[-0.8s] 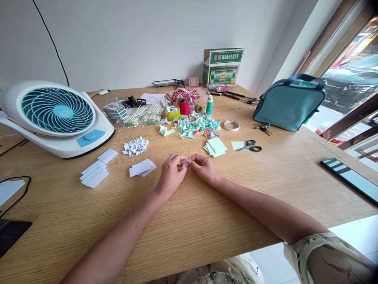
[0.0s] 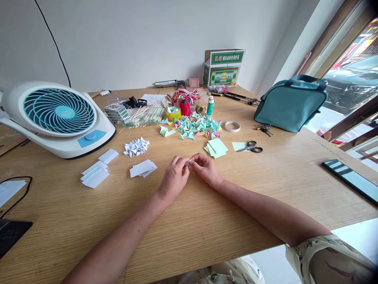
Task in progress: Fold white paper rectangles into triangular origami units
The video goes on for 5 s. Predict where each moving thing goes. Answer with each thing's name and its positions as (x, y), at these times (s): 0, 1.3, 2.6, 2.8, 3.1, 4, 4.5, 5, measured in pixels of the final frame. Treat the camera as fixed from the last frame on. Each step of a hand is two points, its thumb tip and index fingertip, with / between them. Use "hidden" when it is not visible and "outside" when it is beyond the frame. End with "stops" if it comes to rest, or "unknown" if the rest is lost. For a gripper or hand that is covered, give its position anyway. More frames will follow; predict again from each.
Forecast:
left hand: (185, 166)/(191, 162) (188, 167)/(191, 166) (186, 165)/(189, 157) (186, 165)/(190, 157) (187, 166)/(193, 158) (192, 164)/(192, 164) stops

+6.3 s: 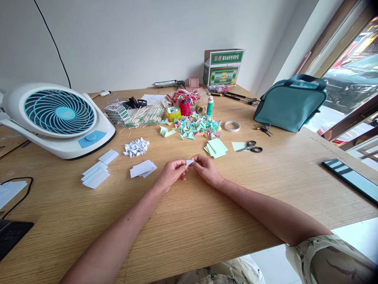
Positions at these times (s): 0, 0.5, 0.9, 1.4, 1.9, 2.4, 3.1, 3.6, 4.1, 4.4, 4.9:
left hand: (191, 166)/(191, 168) (189, 164)/(191, 168) (185, 167)/(189, 170) (186, 161)/(188, 160) (190, 163)/(188, 164) (187, 164)/(186, 166) (186, 164)/(185, 166) (188, 164)/(185, 166) (188, 163)/(184, 165) (187, 163)/(187, 164) (186, 164)/(189, 163)

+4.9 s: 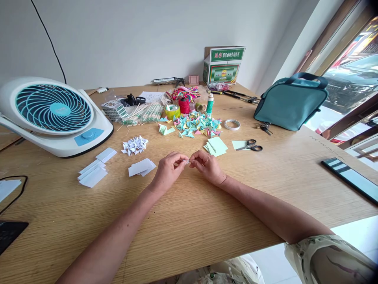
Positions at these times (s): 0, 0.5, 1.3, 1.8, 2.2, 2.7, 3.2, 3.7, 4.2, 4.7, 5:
left hand: (186, 162)/(188, 161) (185, 160)/(186, 163) (184, 162)/(186, 165) (187, 161)/(185, 158) (187, 161)/(185, 163) (187, 161)/(188, 159) (186, 162)/(187, 163) (186, 162)/(187, 157) (183, 161)/(186, 152) (185, 159)/(185, 153) (186, 160)/(188, 159)

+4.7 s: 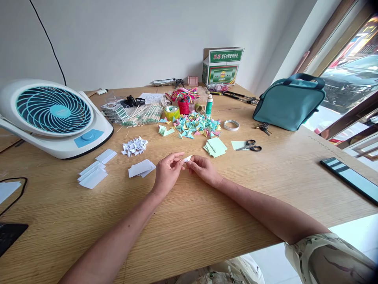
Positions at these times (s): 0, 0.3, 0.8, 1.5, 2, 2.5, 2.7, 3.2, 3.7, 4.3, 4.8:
left hand: (184, 160)/(185, 153) (185, 160)/(188, 159) (187, 162)/(186, 165) (188, 161)/(187, 165) (187, 162)/(185, 159) (187, 162)/(186, 165) (187, 163)/(186, 165) (186, 162)/(186, 162) (188, 163)/(186, 163) (185, 165)/(185, 167) (184, 164)/(187, 167)

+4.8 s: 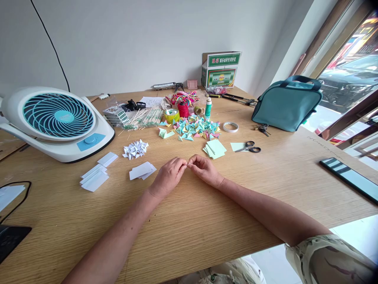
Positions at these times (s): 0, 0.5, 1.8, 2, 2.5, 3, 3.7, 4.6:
right hand: (189, 165)/(190, 165) (190, 163)/(192, 164) (189, 162)/(188, 165) (189, 162)/(190, 164) (189, 161)/(190, 165) (186, 162)/(189, 166) (188, 161)/(191, 167) (189, 164)/(194, 172)

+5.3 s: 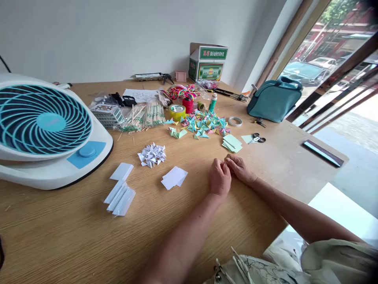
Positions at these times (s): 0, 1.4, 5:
right hand: (225, 159)/(229, 167) (231, 162)/(231, 170) (225, 171)/(225, 174)

